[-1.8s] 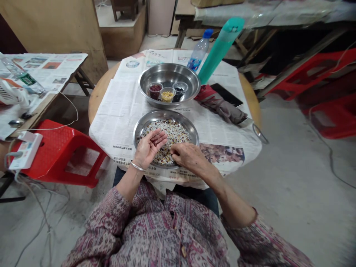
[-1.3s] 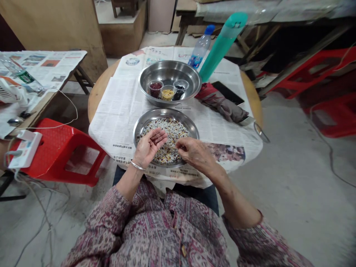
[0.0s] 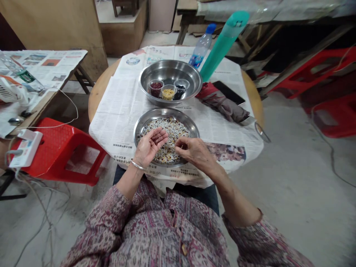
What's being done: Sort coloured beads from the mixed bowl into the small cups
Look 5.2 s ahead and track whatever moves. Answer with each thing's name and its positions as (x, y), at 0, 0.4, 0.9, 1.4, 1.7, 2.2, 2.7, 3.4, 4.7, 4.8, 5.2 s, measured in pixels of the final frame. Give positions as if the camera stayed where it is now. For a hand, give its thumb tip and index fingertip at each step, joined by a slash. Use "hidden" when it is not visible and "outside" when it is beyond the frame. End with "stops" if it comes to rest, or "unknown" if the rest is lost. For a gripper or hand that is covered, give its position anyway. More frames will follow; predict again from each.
left hand: (155, 130)/(161, 129) (159, 132)/(167, 131) (161, 133)/(170, 133) (159, 132)/(165, 130) stops
right hand: (177, 148)/(176, 151) (175, 143)/(177, 145) (168, 137)/(169, 139) (181, 137)/(181, 140) (175, 156)/(172, 158) (173, 157)/(170, 160) (174, 153)/(171, 154) (176, 147)/(172, 148) (167, 138)/(164, 137) (165, 137)/(162, 137) (172, 137)/(169, 136)

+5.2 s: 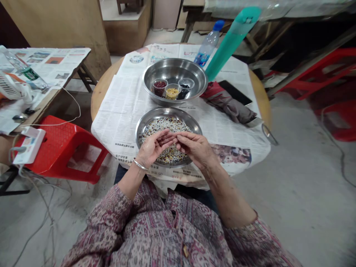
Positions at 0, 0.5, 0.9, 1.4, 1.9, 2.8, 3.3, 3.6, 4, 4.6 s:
right hand: (176, 137)/(172, 136) (178, 137)/(174, 137) (179, 136)/(175, 138) (173, 140)/(175, 141) (176, 134)/(174, 133) (172, 157)/(167, 158) (171, 158)/(166, 158) (171, 157)/(168, 158) (170, 139)/(167, 137) (167, 160)/(161, 160)

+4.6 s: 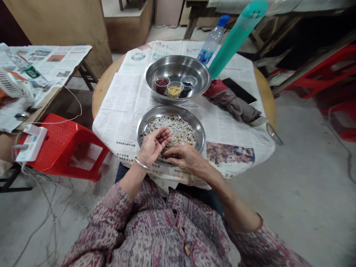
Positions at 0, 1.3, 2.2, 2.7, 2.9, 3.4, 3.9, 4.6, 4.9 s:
right hand: (168, 159)/(163, 159) (172, 135)/(168, 133) (181, 139)/(177, 139) (177, 135)/(173, 133) (177, 135)/(173, 131) (174, 156)/(173, 159) (177, 153)/(175, 156) (174, 154)/(173, 156) (176, 151)/(176, 155)

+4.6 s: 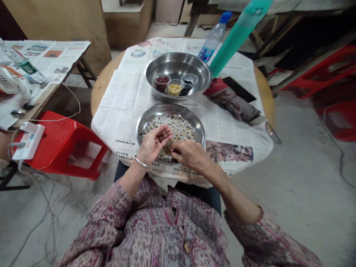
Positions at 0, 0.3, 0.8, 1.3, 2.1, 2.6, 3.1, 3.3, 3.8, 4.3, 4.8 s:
left hand: (162, 128)/(168, 125) (162, 128)/(168, 125) (162, 128)/(168, 125) (167, 130)/(174, 129) (162, 128)/(168, 125) stops
right hand: (173, 152)/(173, 155) (176, 149)/(175, 153) (177, 145)/(177, 147) (174, 141)/(175, 133) (177, 147)/(175, 149) (172, 152)/(171, 153) (175, 147)/(174, 150) (177, 143)/(177, 147) (174, 152)/(172, 154) (176, 150)/(175, 152) (175, 138)/(170, 138)

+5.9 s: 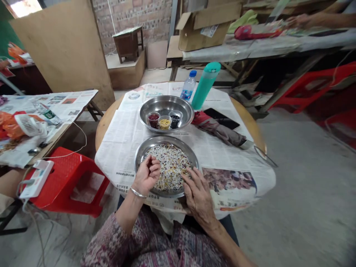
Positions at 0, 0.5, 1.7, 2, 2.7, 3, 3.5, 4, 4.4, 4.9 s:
handful of dark red beads: (151, 168) (148, 115) (158, 106) hidden hidden hidden hidden hidden hidden hidden
left hand: (151, 156)/(151, 159) (145, 104)/(149, 108) (158, 91)/(159, 102) (157, 91)/(163, 100) (161, 102)/(164, 103) (160, 111)/(167, 110) (160, 99)/(163, 100) (162, 114)/(165, 117) (178, 183)/(188, 174) (163, 159)/(166, 162)
right hand: (185, 185)/(180, 175) (185, 187)/(179, 176) (185, 187)/(181, 178) (186, 185)/(181, 178) (185, 185)/(182, 178) (186, 185)/(182, 178) (186, 185)/(182, 179) (185, 185)/(182, 179) (187, 185)/(186, 177) (187, 185)/(186, 181)

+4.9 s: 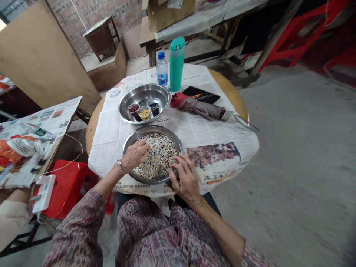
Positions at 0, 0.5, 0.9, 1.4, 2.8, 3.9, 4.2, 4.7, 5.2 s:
left hand: (146, 151)/(151, 153) (150, 166)/(152, 159) (153, 140)/(154, 136) (153, 171)/(156, 170) (155, 159)/(156, 156) (166, 152)/(169, 149) (151, 153)/(153, 152) (146, 162)/(147, 164) (143, 160)/(145, 160)
right hand: (171, 170)/(169, 166) (170, 171)/(168, 167) (171, 170)/(169, 168) (170, 171)/(168, 169) (170, 171)/(168, 169) (171, 170)/(169, 167) (171, 171)/(168, 168) (168, 170)/(167, 171) (158, 157)/(157, 157)

